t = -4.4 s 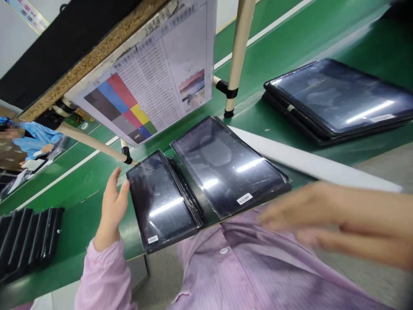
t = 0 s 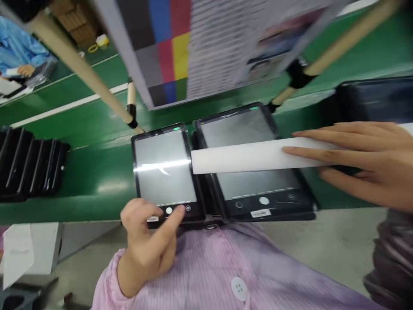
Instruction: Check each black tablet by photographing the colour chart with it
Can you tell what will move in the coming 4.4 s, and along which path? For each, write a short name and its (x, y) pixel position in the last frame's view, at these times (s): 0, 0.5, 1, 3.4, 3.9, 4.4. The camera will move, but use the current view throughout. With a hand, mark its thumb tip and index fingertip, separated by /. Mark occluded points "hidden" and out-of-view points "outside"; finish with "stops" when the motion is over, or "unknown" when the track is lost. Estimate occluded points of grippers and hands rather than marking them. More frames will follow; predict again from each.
black tablet: (165, 175) (165, 175) (165, 175) (159, 177) (191, 132) (193, 126)
long white foam strip: (297, 152) outside (398, 141) (326, 184) stops
left hand: (164, 219)/(182, 208) (264, 217)/(284, 207) (200, 227)/(218, 214) unknown
right hand: (329, 169)/(296, 153) outside/(409, 159) (406, 180)/(412, 146) unknown

